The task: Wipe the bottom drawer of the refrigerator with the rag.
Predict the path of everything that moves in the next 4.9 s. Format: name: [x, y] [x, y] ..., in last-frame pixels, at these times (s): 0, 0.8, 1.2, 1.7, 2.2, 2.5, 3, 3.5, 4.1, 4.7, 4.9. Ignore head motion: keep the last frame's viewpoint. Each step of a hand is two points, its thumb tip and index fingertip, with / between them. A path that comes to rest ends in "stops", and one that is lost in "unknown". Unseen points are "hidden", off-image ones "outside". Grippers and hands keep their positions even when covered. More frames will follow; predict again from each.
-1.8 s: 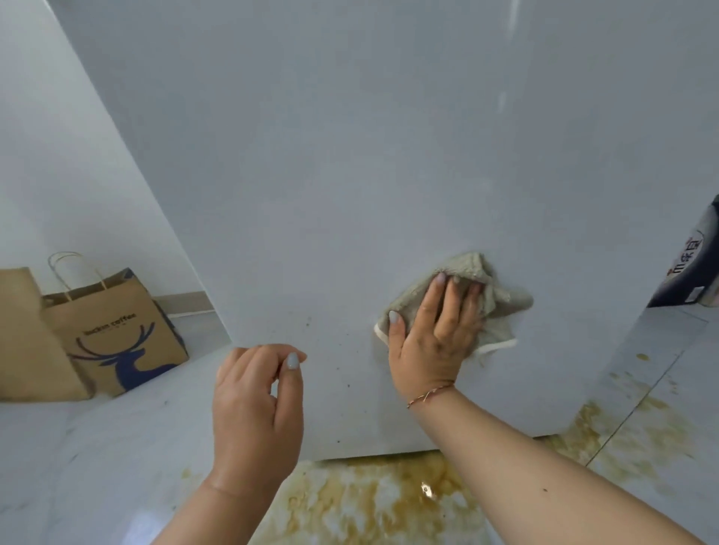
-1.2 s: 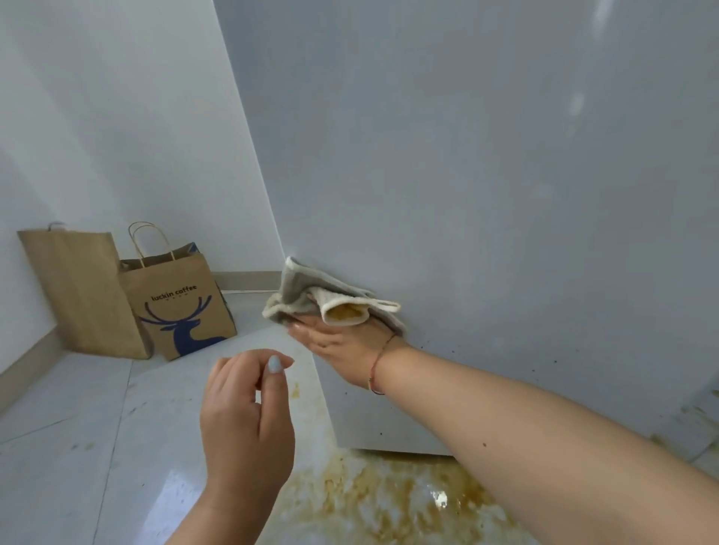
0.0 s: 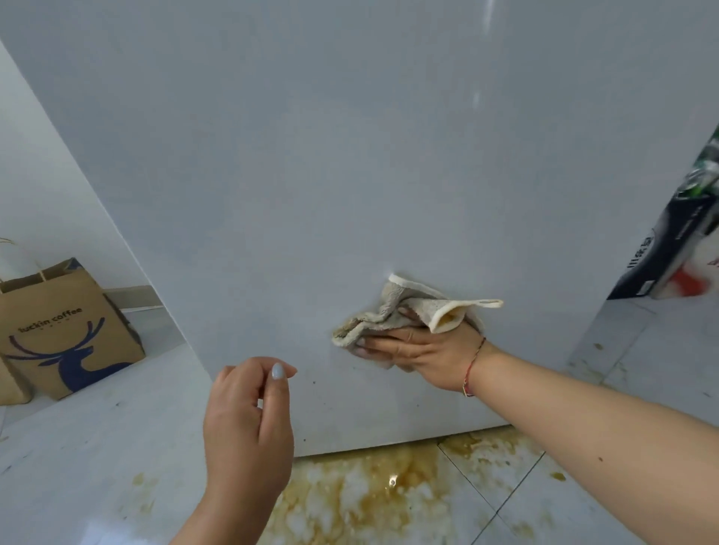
grey and yellow rag: [402, 315] [536, 327] [391, 348] [182, 436] [251, 460] [295, 465] [297, 505] [304, 493] [314, 525] outside [303, 542]
left hand: [271, 367]/[295, 374] [332, 382]/[349, 391] [234, 402]/[262, 412] [81, 466]/[123, 471] [178, 435]/[184, 453] [250, 447]/[242, 469] [255, 439]/[243, 460] [266, 492]/[228, 472] [293, 448]/[323, 468] [290, 536]/[306, 538] [284, 533]/[292, 538]
right hand: [403, 353]/[365, 349] [549, 315]/[585, 328] [367, 344]/[414, 338] [190, 407]/[206, 369] [246, 419]/[220, 435] [299, 405]/[265, 442] [328, 512]/[285, 412] [359, 468]/[378, 452] [308, 448]/[300, 473] [304, 543]/[313, 535] [299, 535]/[319, 516]

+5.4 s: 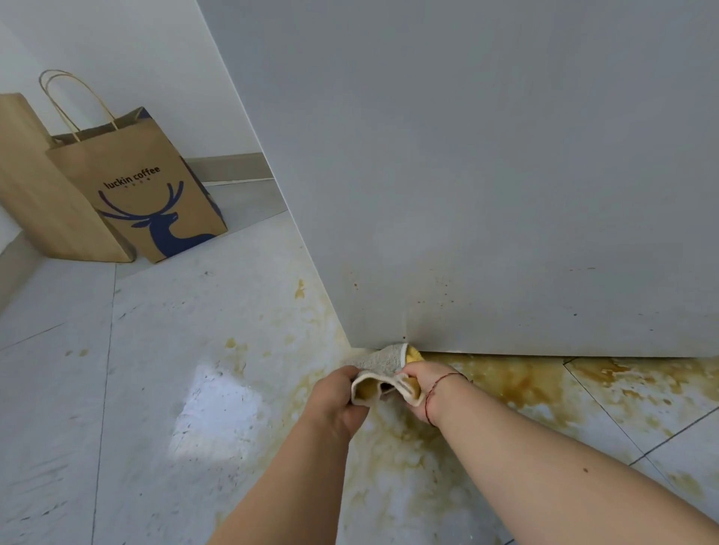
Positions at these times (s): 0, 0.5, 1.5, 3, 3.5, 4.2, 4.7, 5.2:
grey and yellow rag: [385, 373] [385, 355] [429, 363] [484, 288] [570, 249] [525, 434] [566, 483] [571, 442]
left hand: [362, 380]/[369, 371] [365, 352]/[369, 331] [397, 362]/[416, 358] [451, 292]/[465, 270] [499, 255]/[524, 182] [492, 388]/[518, 389] [558, 435]/[546, 444] [579, 420]/[537, 409]
right hand: [398, 379]/[399, 377] [410, 358]/[409, 345] [455, 361]/[446, 340] [511, 290]/[518, 269] [601, 270]/[604, 218] [596, 376]/[578, 376] [601, 439]/[572, 423] [621, 428]/[602, 382]

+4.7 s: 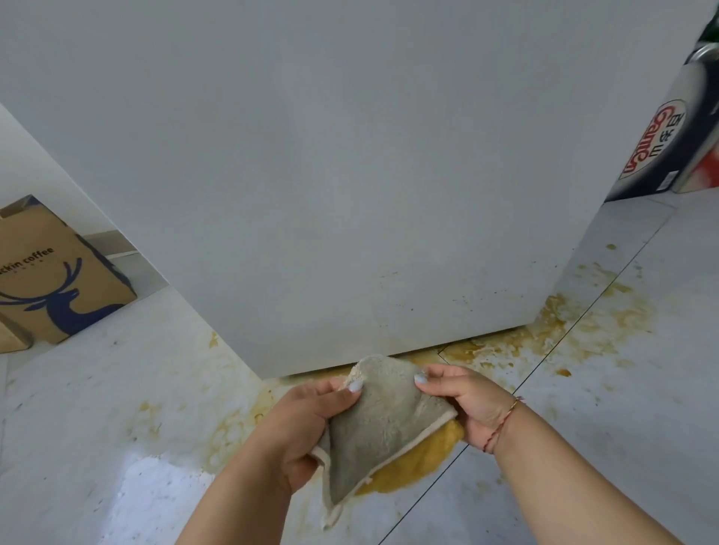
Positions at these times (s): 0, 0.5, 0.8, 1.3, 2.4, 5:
grey and yellow rag: [384, 427] [379, 395] [388, 425] [357, 404] [407, 354] [473, 320]
left hand: [364, 390]/[366, 401] [362, 372]/[349, 376] [376, 383]/[362, 403] [324, 351]/[371, 386] [386, 359]/[393, 360] [407, 328]/[421, 319]
right hand: [407, 389]/[399, 387] [413, 377]/[412, 351] [419, 385]/[401, 375] [367, 406]/[353, 403] [426, 354]/[426, 354] [488, 318]/[490, 315]

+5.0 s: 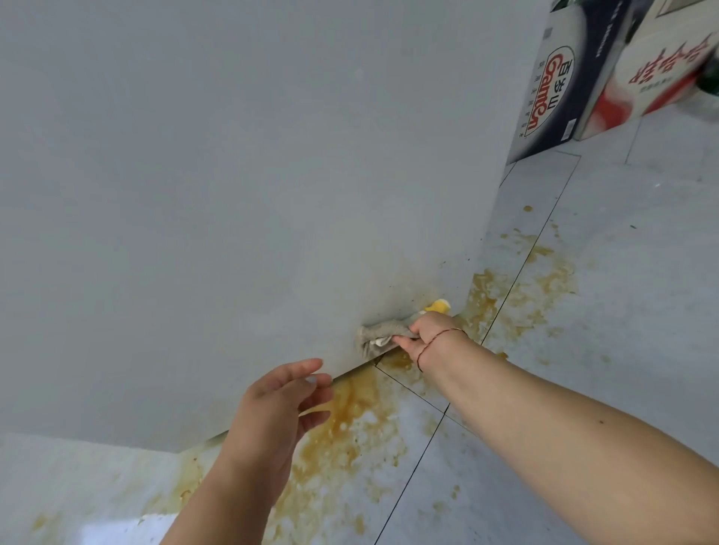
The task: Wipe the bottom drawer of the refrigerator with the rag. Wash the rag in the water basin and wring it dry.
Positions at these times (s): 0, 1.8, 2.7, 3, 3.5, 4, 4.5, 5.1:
grey and yellow rag: [399, 329] [456, 283] [447, 334] [410, 388] [163, 413] outside hidden hidden
left hand: [309, 383]/[325, 367] [363, 339]/[380, 325] [392, 334]/[426, 349] [354, 390]/[380, 391] [77, 434]/[107, 422] outside unknown
right hand: [412, 327]/[417, 318] [476, 277]/[478, 263] [472, 308]/[459, 284] [443, 298]/[428, 322] [195, 335]/[227, 356] outside unknown

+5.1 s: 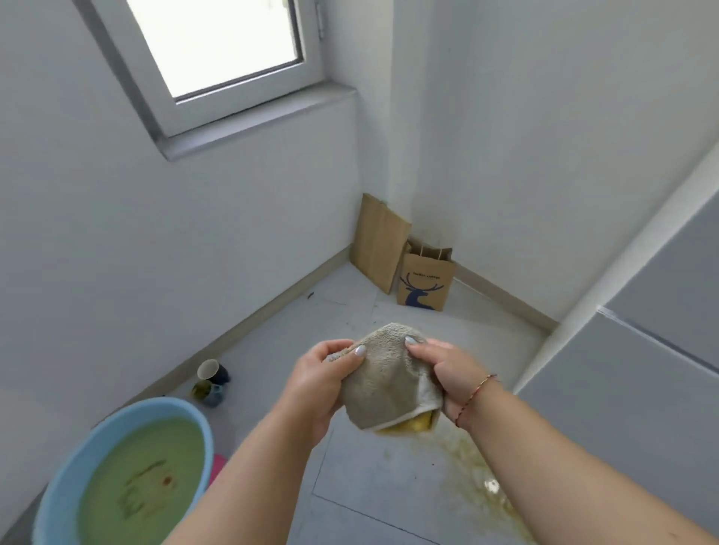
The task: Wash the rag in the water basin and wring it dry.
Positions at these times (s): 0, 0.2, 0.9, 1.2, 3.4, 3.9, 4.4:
grey and yellow rag: [389, 380] [287, 408] [71, 520] [96, 488] [80, 493] [114, 502] [107, 486]
left hand: [365, 352]/[362, 348] [255, 401]/[268, 394] outside [33, 537]/[24, 533] unknown
right hand: [403, 349]/[392, 354] [303, 356]/[292, 365] [132, 446]/[142, 452] [149, 450]/[156, 446] [34, 534]/[63, 528] [133, 476]/[154, 473] [101, 479]/[99, 482]

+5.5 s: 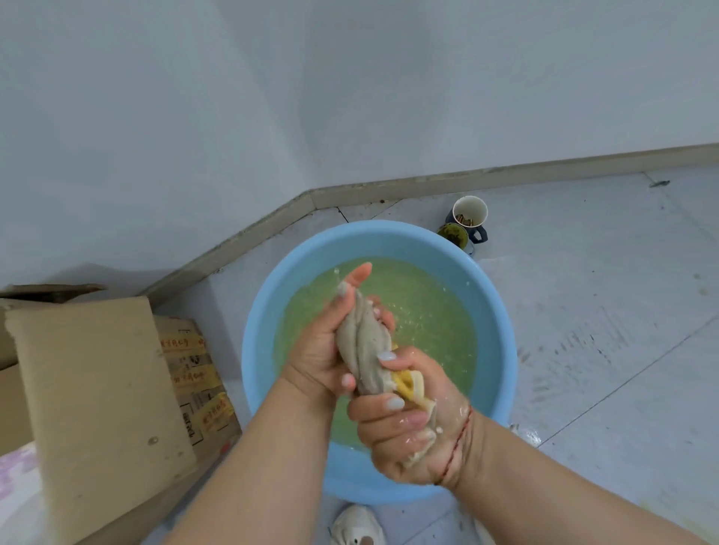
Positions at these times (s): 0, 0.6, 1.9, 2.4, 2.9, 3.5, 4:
grey and yellow rag: [373, 354] [380, 376] [377, 365] [382, 370] [364, 345] hidden hidden
left hand: [361, 288]/[376, 269] [384, 329]/[381, 342] [366, 327]/[361, 332] [356, 344]/[362, 342] [359, 288]/[353, 311] unknown

